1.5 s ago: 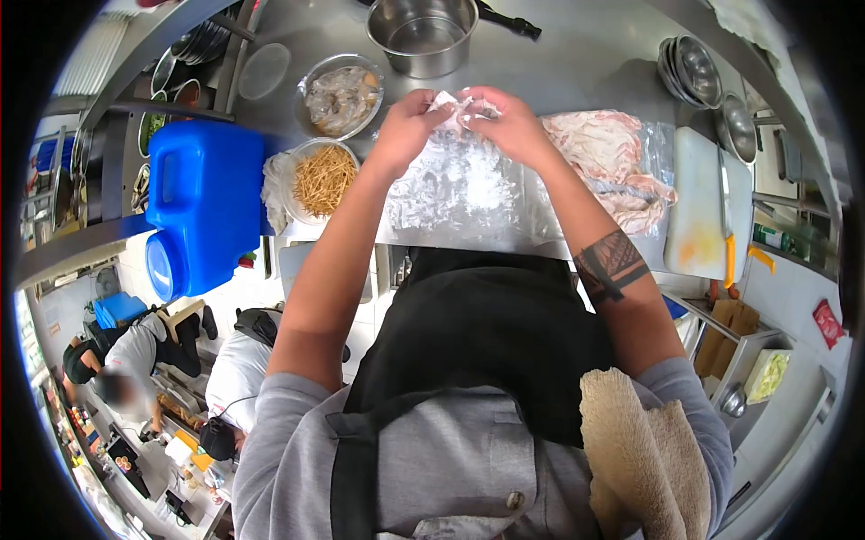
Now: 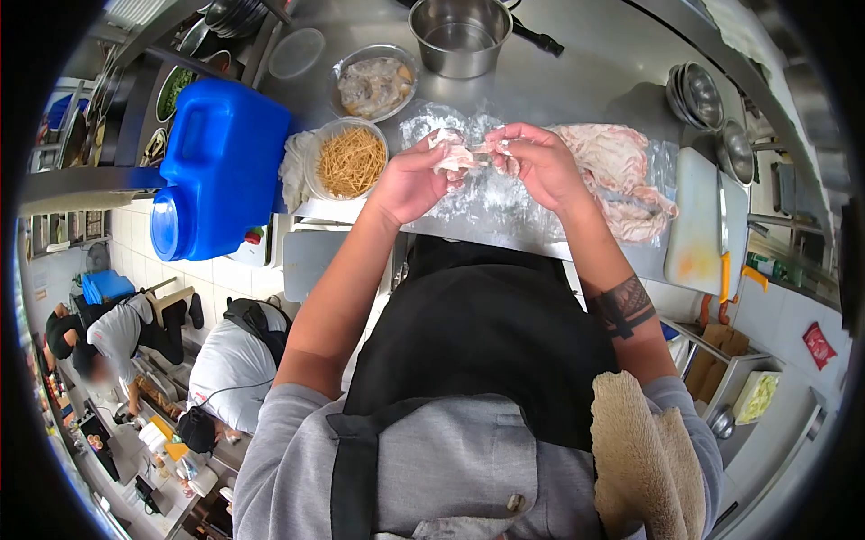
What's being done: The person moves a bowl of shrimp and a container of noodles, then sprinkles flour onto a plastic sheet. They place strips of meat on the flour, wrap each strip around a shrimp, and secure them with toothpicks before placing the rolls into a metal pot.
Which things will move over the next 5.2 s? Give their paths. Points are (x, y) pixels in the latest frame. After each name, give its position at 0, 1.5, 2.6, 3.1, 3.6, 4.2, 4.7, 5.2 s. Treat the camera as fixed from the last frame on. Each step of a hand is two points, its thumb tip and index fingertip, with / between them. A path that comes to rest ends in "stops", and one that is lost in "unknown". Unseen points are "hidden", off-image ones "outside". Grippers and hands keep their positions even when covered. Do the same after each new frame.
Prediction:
meat-wrapped shrimp roll: (462, 157) (439, 189) (403, 179) (430, 158) (426, 151) (417, 144) stops
wooden toothpick: hidden hidden (380, 193) (437, 196) (428, 199) (413, 199) (420, 194) hidden
left hand: (442, 141)/(456, 132) (435, 200)/(431, 185) (344, 180)/(357, 174) (388, 147)/(399, 142) (397, 152)/(400, 144) (377, 152)/(380, 139) (372, 159)/(375, 142) (373, 162)/(380, 142)
right hand: (505, 143)/(492, 132) (418, 162)/(413, 149) (396, 192)/(397, 180) (450, 212)/(449, 196) (438, 209)/(439, 206) (419, 214)/(419, 206) (424, 210)/(424, 204) (434, 207)/(435, 192)

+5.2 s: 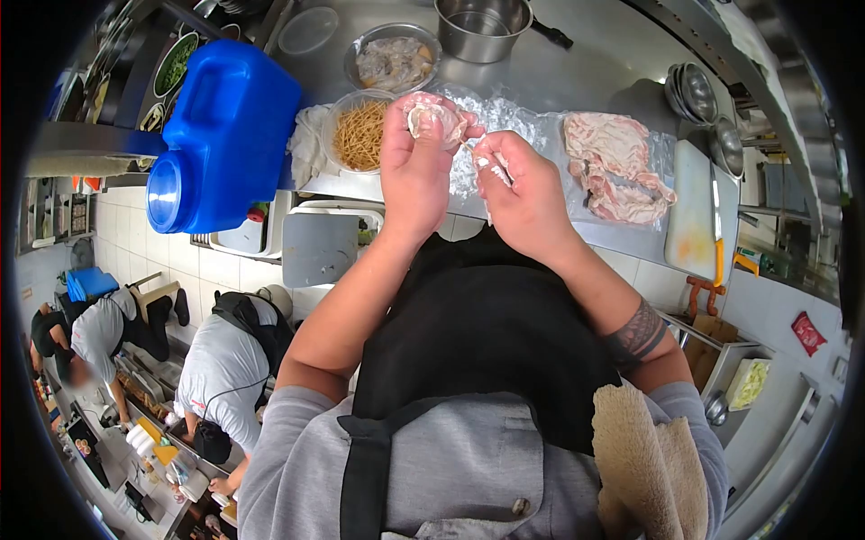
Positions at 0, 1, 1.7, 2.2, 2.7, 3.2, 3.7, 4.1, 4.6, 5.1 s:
meat-wrapped shrimp roll: (437, 121) (451, 131) (463, 136) (490, 36) (482, 16) stops
short raw meat strip: hidden hidden hidden hidden hidden (640, 205) (657, 197) (631, 199) (648, 220) (620, 215)
left hand: (431, 114)/(438, 96) (458, 122)/(461, 102) (477, 134)/(480, 111) (447, 147)/(425, 98) (470, 185)/(472, 162) (552, 213)/(550, 198) (600, 209)/(596, 195) (610, 203)/(609, 153) (587, 199)/(588, 184) (567, 203)/(567, 199)
right hand: (482, 167)/(483, 153) (474, 168)/(470, 158) (477, 150)/(470, 149) (509, 58)/(498, 54) (540, 174)/(532, 173) (644, 216)/(646, 205) (673, 184)/(671, 173) (621, 185)/(613, 194) (631, 214)/(622, 211) (616, 212)/(607, 206)

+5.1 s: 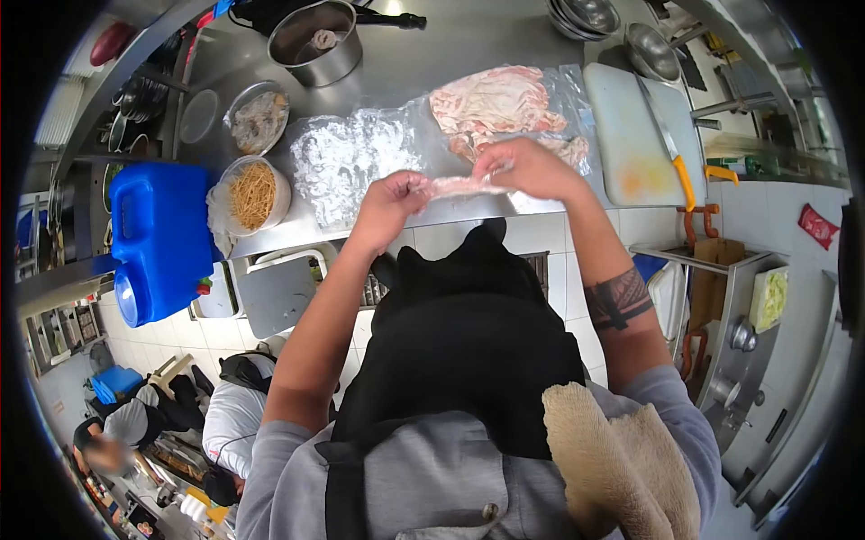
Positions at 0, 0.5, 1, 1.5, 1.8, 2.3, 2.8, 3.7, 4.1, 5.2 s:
short raw meat strip: (457, 186) (447, 142) (485, 148) (459, 151) stops
bunch of raw meat slices: hidden hidden hidden (530, 124) (536, 124) (535, 123) (525, 138) (504, 126) (510, 140) (530, 121)
slab of sliced raw meat: (492, 101) (492, 101) (492, 101) (492, 101) (496, 95) (499, 93) (503, 97) (508, 85) (513, 90) (504, 90)
left hand: (431, 189)/(433, 184) (402, 129)/(403, 118) (462, 164)/(471, 146) (508, 174)/(515, 146) (509, 140)/(514, 108) (503, 125)/(503, 95) (495, 120)/(504, 93) (475, 113)/(505, 86) (483, 132)/(507, 93) (486, 133)/(487, 112)
right hand: (490, 178)/(480, 174) (499, 146)/(501, 142) (508, 151)/(503, 142) (550, 119)/(554, 110) (554, 122)/(555, 110) (544, 126)/(545, 112) (532, 148)/(533, 130) (520, 135)/(514, 125) (528, 152)/(526, 139) (562, 136)/(556, 131)

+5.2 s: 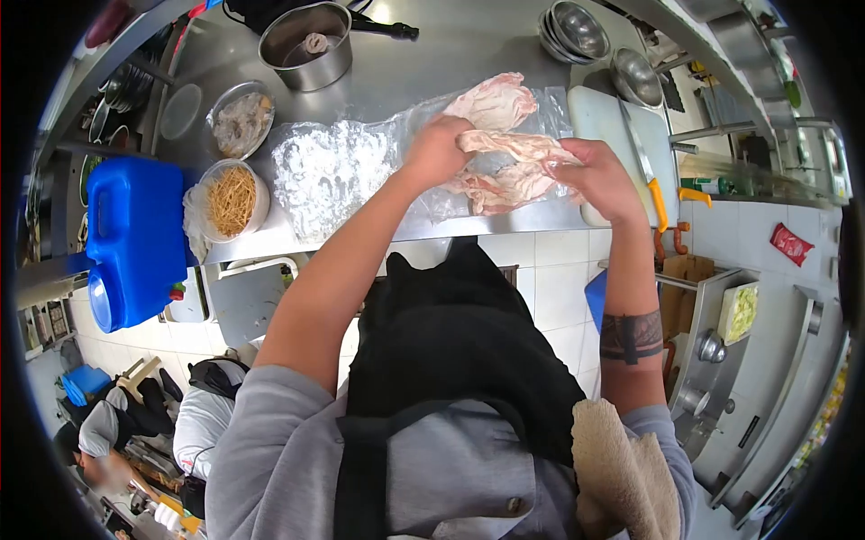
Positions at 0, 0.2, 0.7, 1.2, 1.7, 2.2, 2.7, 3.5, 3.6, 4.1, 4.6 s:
long raw meat strip: hidden hidden hidden hidden hidden (467, 178) (462, 151) (351, 157) (344, 172) (344, 181) (350, 167)
bunch of raw meat slices: (516, 144) (512, 147) (483, 157) (479, 163) (480, 166) (483, 179) (534, 169) (534, 136) (534, 136) (534, 136) (540, 133)
left hand: (472, 152)/(474, 131) (474, 163)/(468, 138) (456, 181)/(461, 180) (462, 196)/(460, 191) (462, 199)/(466, 197) (444, 179)/(452, 179) (388, 112)/(381, 124) (310, 109)/(316, 105) (312, 107)/(315, 104) (340, 111)/(345, 104) (478, 155)/(475, 146)
right hand: (550, 163)/(543, 156) (563, 161)/(557, 147) (483, 180)/(478, 186) (472, 191)/(472, 192) (482, 193)/(476, 190) (487, 202)/(478, 193) (588, 176)/(572, 167) (372, 185)/(367, 180) (363, 191)/(355, 190) (366, 226)/(372, 241) (511, 165)/(526, 159)

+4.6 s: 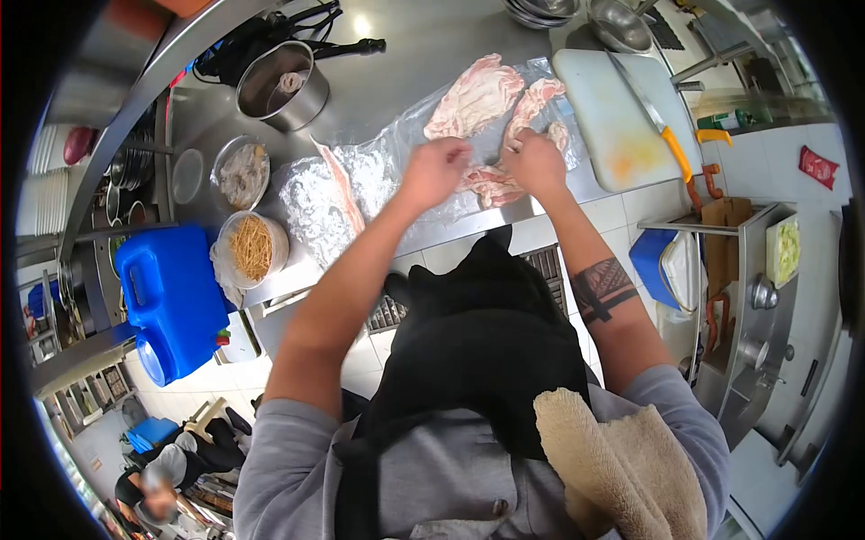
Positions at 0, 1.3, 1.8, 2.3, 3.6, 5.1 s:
long raw meat strip: (343, 186) (343, 186) (343, 186) (343, 186) (343, 186) (338, 210)
long raw meat strip: hidden (480, 197) (477, 176) (407, 147) (336, 198) (337, 201)
bunch of raw meat slices: (527, 111) (496, 143) (493, 144) (513, 135) (497, 133) (497, 133)
left hand: (467, 150)/(463, 142) (473, 136)/(486, 152) (471, 154)/(473, 163) (353, 140)/(369, 130) (307, 156)/(310, 149) (321, 170)/(321, 168)
right hand: (507, 150)/(522, 140) (504, 146)/(494, 133) (491, 154)/(478, 146) (552, 122)/(547, 109) (356, 218)/(351, 213) (371, 257)/(355, 254)

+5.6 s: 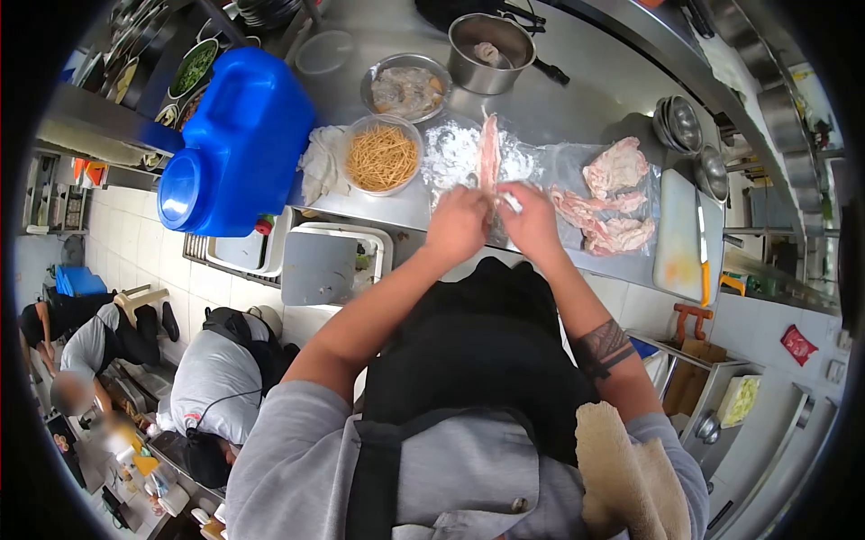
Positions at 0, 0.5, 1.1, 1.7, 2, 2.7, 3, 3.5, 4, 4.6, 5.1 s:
long raw meat strip: (485, 155) (479, 180) (496, 155) (506, 147) (505, 150) (500, 155) (505, 150) stops
long raw meat strip: (492, 151) (488, 182) (496, 157) stops
raw peeled shrimp: hidden (411, 77) (506, 197) (498, 205) (497, 207) (494, 203) (496, 204) hidden hidden hidden hidden
left hand: (483, 217)/(483, 211) (462, 242)/(473, 217) (474, 232)/(488, 225) (489, 193)/(493, 188) (487, 199)/(490, 189) (492, 200)/(481, 197) (484, 204)/(479, 190) (493, 221)/(501, 204) (489, 215)/(495, 203) (488, 191)/(481, 186) (485, 184)/(479, 183)
right hand: (501, 200)/(501, 187) (414, 75)/(409, 63) (492, 218)/(487, 209) (499, 217)/(497, 202) (502, 219)/(497, 205) (499, 196)/(499, 190) (504, 205)/(502, 194) (500, 192)/(492, 183) (507, 195)/(502, 184) (499, 198)/(501, 191) (502, 206)/(500, 193)

